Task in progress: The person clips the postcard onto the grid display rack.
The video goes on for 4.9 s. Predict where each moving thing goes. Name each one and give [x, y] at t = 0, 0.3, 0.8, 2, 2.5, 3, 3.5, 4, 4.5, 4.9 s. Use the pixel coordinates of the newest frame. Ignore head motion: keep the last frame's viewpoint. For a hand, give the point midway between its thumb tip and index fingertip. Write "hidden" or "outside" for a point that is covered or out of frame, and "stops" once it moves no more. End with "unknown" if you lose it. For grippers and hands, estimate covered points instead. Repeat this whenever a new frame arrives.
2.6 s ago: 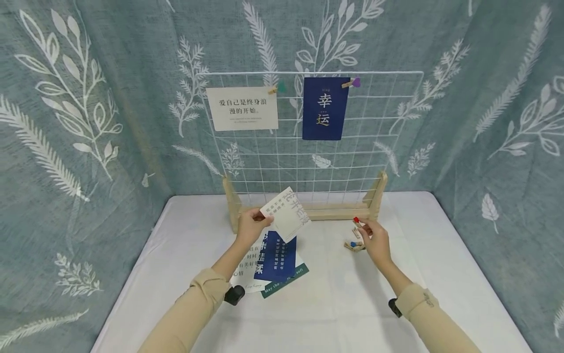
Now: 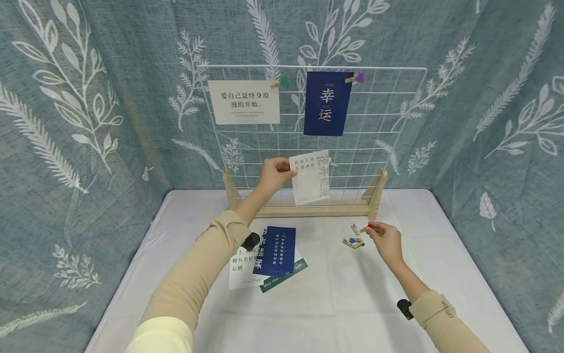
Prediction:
white postcard with pale lettering: [310, 177] [312, 169] [322, 161] [342, 149] [350, 145] [359, 138] [368, 134] [373, 127] [378, 121] [376, 120]
wooden clip with red heart: [367, 227] [371, 218] [376, 209] [389, 177] [399, 164] [407, 138] [414, 116] [412, 95] [415, 83] [410, 82]
left hand: [285, 169] [286, 162] [295, 155] [314, 138] [319, 135] [328, 127] [339, 120] [344, 111] [349, 107] [347, 107]
right hand: [353, 223] [358, 215] [363, 207] [375, 176] [384, 158] [392, 136] [402, 112] [400, 94] [402, 81] [400, 79]

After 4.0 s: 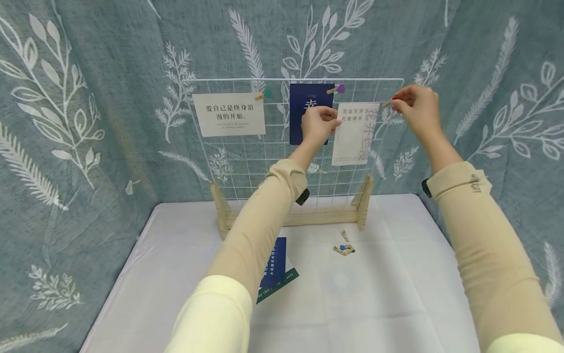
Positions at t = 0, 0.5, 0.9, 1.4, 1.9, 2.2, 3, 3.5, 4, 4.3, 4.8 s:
wooden clip with red heart: [389, 102] [392, 91] [388, 90] [382, 95] stops
left hand: [327, 119] [331, 115] [330, 114] [327, 114] [326, 114] [324, 112] [322, 114] [322, 115] [318, 114] [314, 116] [304, 123]
right hand: [379, 101] [380, 89] [377, 87] [370, 91] [367, 93] [367, 93] [367, 93] [372, 91] [373, 91] [374, 94] [378, 107]

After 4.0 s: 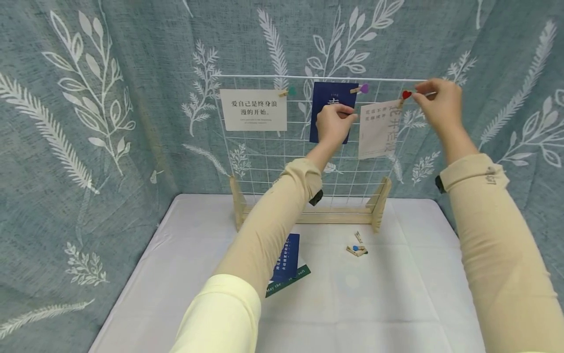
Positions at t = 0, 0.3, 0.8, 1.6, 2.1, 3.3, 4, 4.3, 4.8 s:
left hand: [341, 114] [338, 116] [327, 122] [302, 151] [282, 164] [253, 201] [254, 228] [259, 236] [262, 245]
right hand: [400, 92] [400, 96] [404, 109] [391, 143] [392, 161] [386, 199] [377, 219] [368, 230] [364, 235]

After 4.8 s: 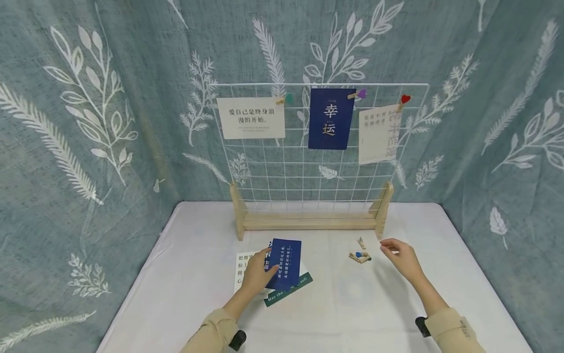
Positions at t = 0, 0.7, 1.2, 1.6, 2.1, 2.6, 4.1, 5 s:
left hand: [263, 254] [269, 259] [270, 261] [269, 264] [267, 262] stops

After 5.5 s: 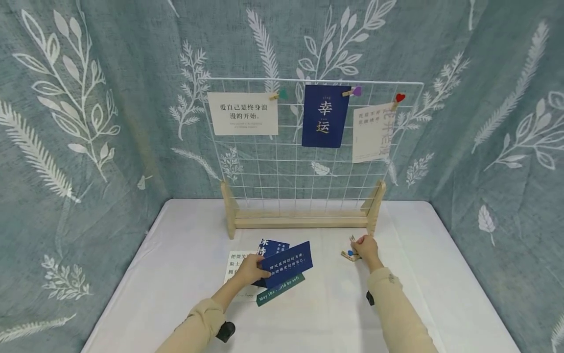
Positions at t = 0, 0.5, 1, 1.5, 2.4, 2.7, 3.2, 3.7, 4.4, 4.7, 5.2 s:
navy postcard with two lines of text: [285, 264] [282, 266] [281, 266] [277, 263] [269, 248] [265, 245] [265, 244] [266, 238] [261, 232] [258, 233] [257, 229]
wooden clip with teal heart: [356, 240] [358, 240] [360, 240] [365, 236] [366, 236] [365, 236] [366, 228] [365, 229] [363, 231] [361, 233] [352, 235]
left hand: [258, 266] [254, 269] [253, 269] [248, 268] [239, 252] [235, 248] [234, 246] [236, 242] [232, 237] [229, 236] [226, 233]

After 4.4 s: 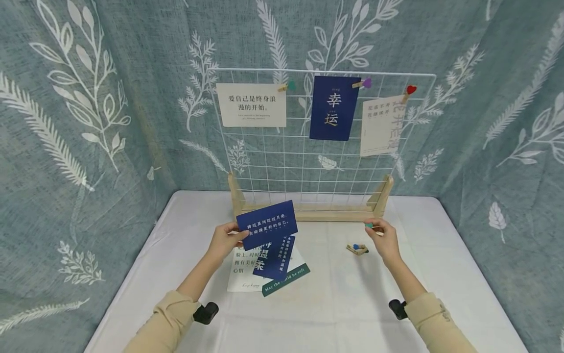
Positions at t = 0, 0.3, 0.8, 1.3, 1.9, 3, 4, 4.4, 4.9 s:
navy postcard with two lines of text: [267, 225] [264, 226] [264, 222] [260, 216] [256, 210] [257, 185] [251, 166] [254, 160] [260, 157]
wooden clip with teal heart: [369, 227] [368, 229] [358, 231] [353, 232] [338, 230] [318, 202] [318, 181] [310, 170] [298, 151]
left hand: [238, 229] [236, 228] [233, 225] [230, 222] [223, 213] [223, 186] [218, 167] [221, 161] [226, 157]
right hand: [352, 223] [350, 225] [346, 229] [342, 229] [327, 228] [306, 201] [307, 179] [300, 166] [289, 147]

